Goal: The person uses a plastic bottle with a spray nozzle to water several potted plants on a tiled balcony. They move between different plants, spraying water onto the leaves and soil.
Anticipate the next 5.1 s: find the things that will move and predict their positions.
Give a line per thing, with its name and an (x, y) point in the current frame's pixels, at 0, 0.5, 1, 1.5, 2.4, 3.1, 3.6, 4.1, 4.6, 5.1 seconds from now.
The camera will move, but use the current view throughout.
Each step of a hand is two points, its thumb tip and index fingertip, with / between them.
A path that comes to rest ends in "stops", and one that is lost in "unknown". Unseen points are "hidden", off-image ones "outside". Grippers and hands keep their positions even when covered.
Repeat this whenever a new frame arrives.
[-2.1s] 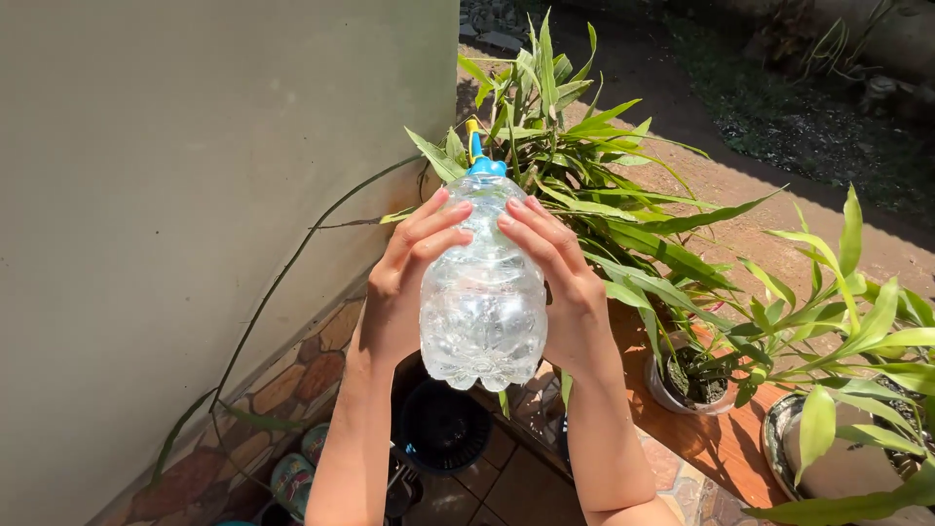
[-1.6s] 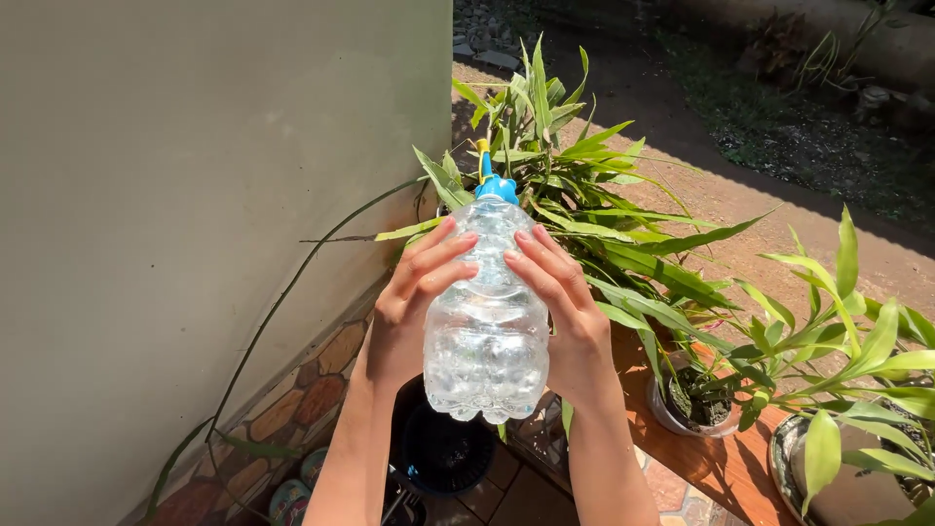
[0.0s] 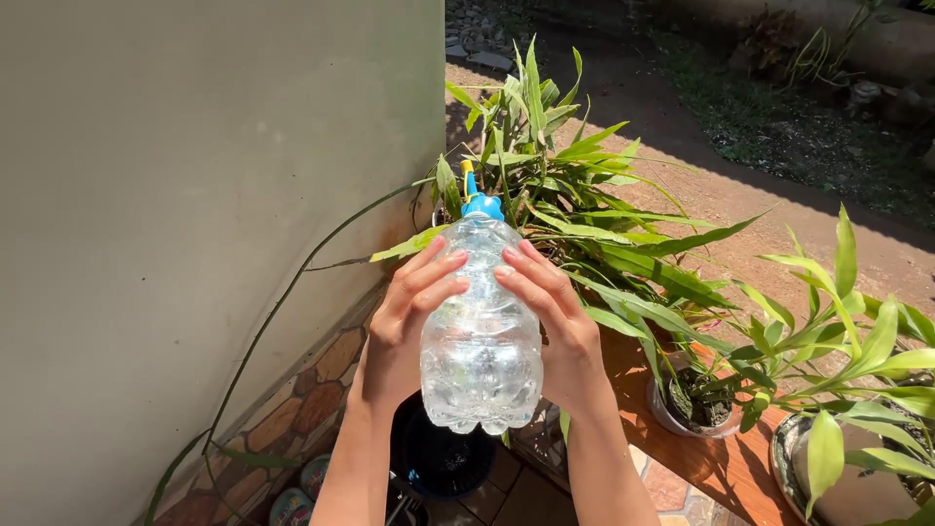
clear plastic bottle with blue spray nozzle: (481, 314) (498, 318) (622, 360) (757, 476) outside outside outside outside outside (655, 524)
left hand: (464, 304)/(474, 282) (480, 306)/(490, 283) (596, 334)/(627, 325) (724, 428)/(778, 447) outside outside outside outside outside outside/(707, 513)
right hand: (483, 324)/(492, 271) (498, 326)/(512, 273) (660, 349)/(654, 318) (810, 487)/(804, 429) outside outside outside outside outside/(773, 502) outside/(697, 511)

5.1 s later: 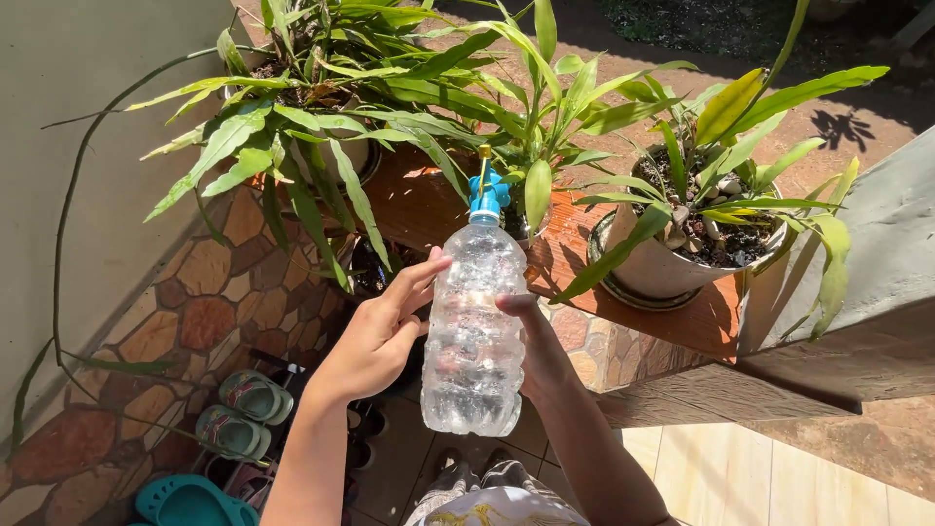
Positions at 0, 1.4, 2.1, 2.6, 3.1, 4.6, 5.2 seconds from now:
clear plastic bottle with blue spray nozzle: (476, 314) (457, 320) (558, 311) (670, 320) (727, 343) (788, 328) (825, 339)
left hand: (405, 325)/(451, 257) (474, 301)/(438, 246) (583, 302)/(553, 211) (721, 311)/(666, 224) (810, 335)/(696, 238) (704, 303)/(775, 222) (706, 288)/(837, 280)
right hand: (514, 298)/(525, 304) (478, 281)/(491, 292) (596, 287)/(591, 256) (723, 295)/(684, 264) (783, 311)/(702, 273) (793, 341)/(824, 310) (878, 337)/(872, 302)

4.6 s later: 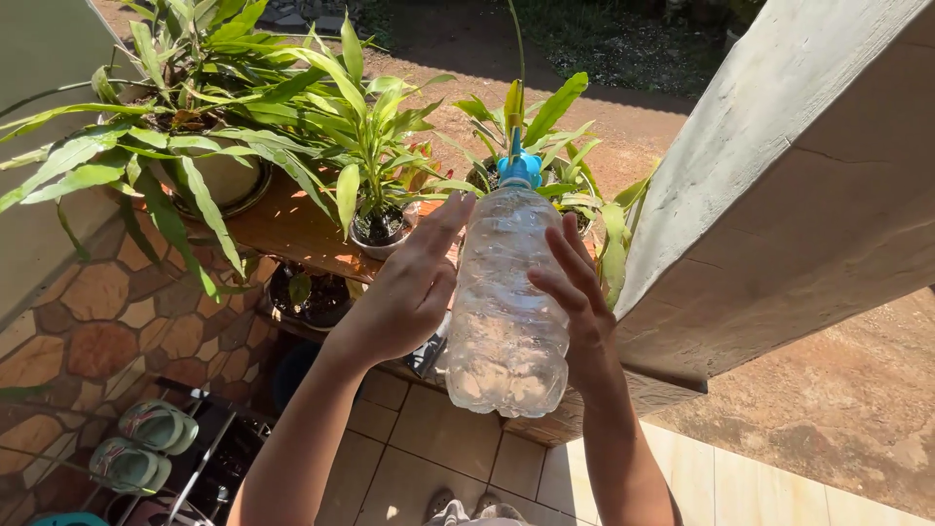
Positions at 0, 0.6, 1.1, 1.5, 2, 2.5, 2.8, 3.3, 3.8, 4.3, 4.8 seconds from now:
clear plastic bottle with blue spray nozzle: (510, 288) (527, 292) (522, 299) (541, 305) (580, 310) (610, 297) (610, 301) (592, 291) (523, 267) (469, 261) (435, 239)
left hand: (439, 270)/(483, 195) (468, 263)/(522, 238) (465, 275)/(512, 248) (479, 281)/(534, 257) (506, 288)/(572, 258) (524, 277)/(599, 231) (528, 277)/(598, 238) (526, 254)/(580, 227) (439, 258)/(512, 211) (433, 234)/(466, 214) (419, 215)/(441, 193)
right hand: (529, 302)/(529, 268) (552, 283)/(541, 253) (533, 311)/(530, 264) (548, 328)/(555, 274) (574, 331)/(592, 276) (625, 309)/(628, 253) (623, 301)/(630, 248) (613, 293)/(604, 245) (535, 259)/(527, 216) (487, 274)/(483, 220) (514, 257)/(452, 194)

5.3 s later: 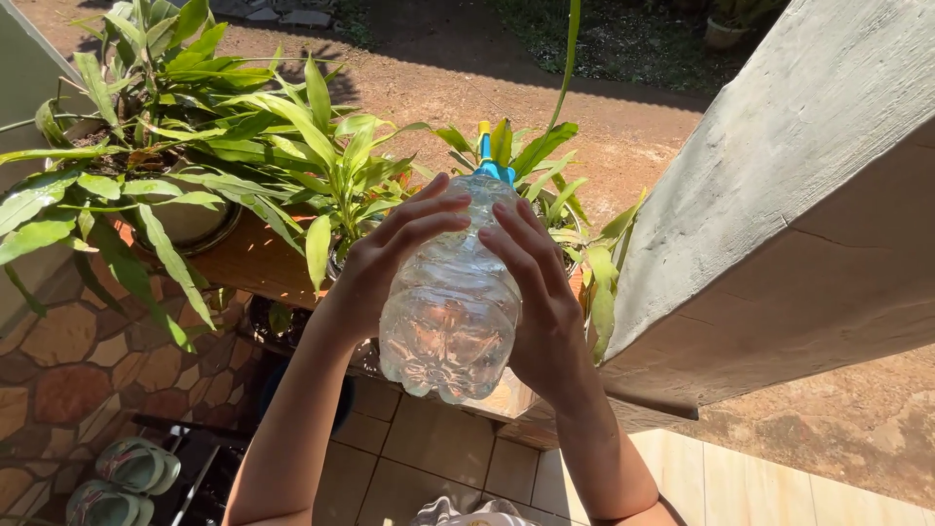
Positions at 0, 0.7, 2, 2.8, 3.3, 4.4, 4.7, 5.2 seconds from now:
clear plastic bottle with blue spray nozzle: (456, 282) (461, 301) (666, 297) (645, 335) (615, 353) (636, 355) (633, 393) (504, 408)
left hand: (465, 293)/(464, 227) (445, 269)/(474, 246) (558, 279)/(642, 222) (600, 319)/(620, 258) (587, 343)/(588, 274) (598, 339)/(612, 273) (545, 339)/(621, 330) (436, 353)/(494, 354)
right hand: (510, 280)/(481, 238) (528, 295)/(491, 264) (757, 269)/(666, 215) (703, 310)/(651, 244) (666, 370)/(626, 294) (668, 372)/(655, 299) (653, 402)/(648, 354) (512, 430)/(523, 378)

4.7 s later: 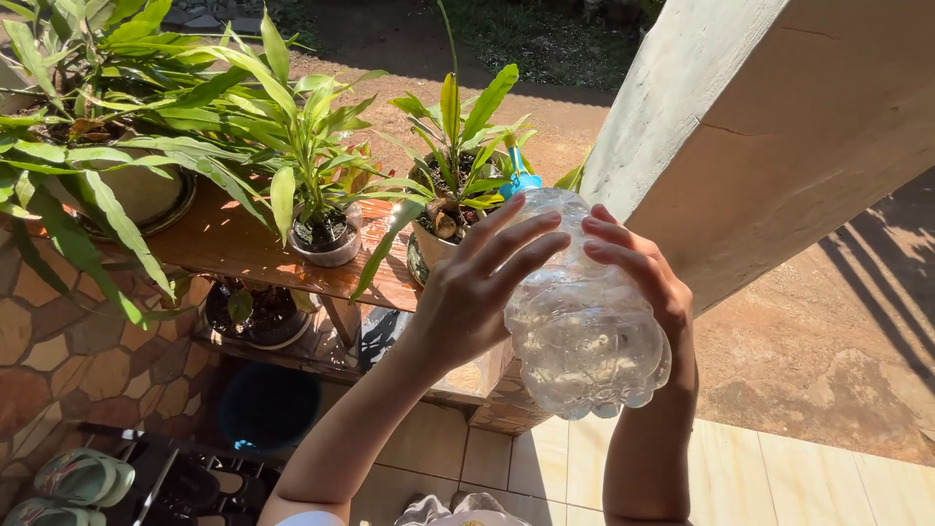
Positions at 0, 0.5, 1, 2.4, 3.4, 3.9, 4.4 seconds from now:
clear plastic bottle with blue spray nozzle: (577, 295) (464, 318) (385, 286) (372, 235) (488, 198) (582, 169) (582, 170)
left hand: (500, 269)/(562, 239) (398, 283)/(451, 267) (349, 256)/(375, 223) (358, 216)/(371, 186) (417, 173)/(479, 128) (560, 174)/(554, 96) (531, 172)/(560, 100)
right hand: (593, 293)/(586, 256) (472, 336)/(478, 280) (407, 286)/(399, 236) (385, 254)/(393, 191) (489, 199)/(509, 135) (562, 151)/(571, 99) (560, 157)/(565, 107)

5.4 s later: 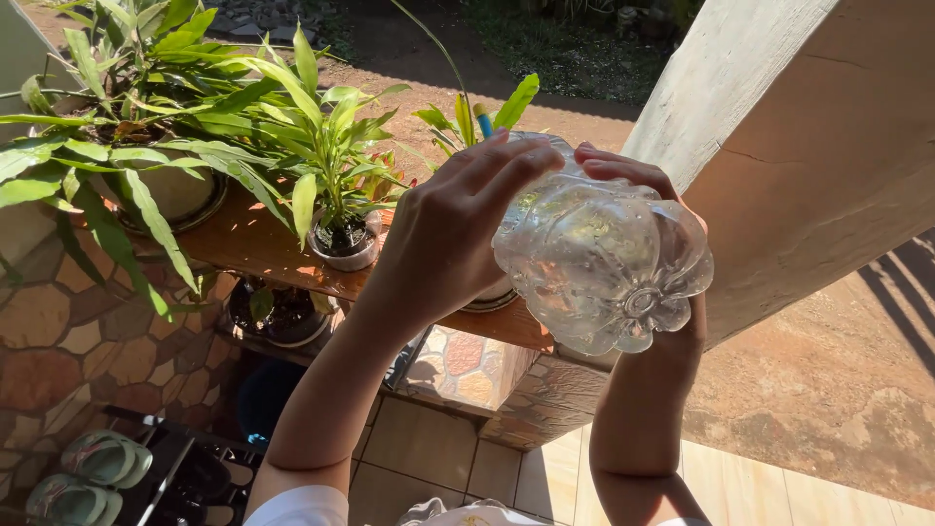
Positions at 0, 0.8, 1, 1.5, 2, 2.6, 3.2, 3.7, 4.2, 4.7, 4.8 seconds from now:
clear plastic bottle with blue spray nozzle: (587, 241) (380, 251) (330, 249) (176, 250) (57, 243) (55, 174) (43, 150) (30, 153) (42, 210) (52, 329) (72, 347)
left hand: (520, 230)/(551, 166) (312, 259)/(342, 203) (288, 246)/(293, 195) (183, 237)/(143, 196) (17, 212)/(27, 189) (19, 147)/(30, 127) (4, 121)/(17, 102) (4, 129)/(6, 104) (27, 200)/(24, 176) outside outside
right hand: (581, 208)/(578, 163) (373, 255)/(367, 202) (323, 249)/(322, 196) (187, 240)/(160, 202) (94, 225)/(57, 193) (89, 162)/(50, 132) (77, 139)/(38, 109) (59, 144)/(18, 109) (137, 173)/(152, 146) (3, 283)/(130, 260) (45, 317)/(127, 282)

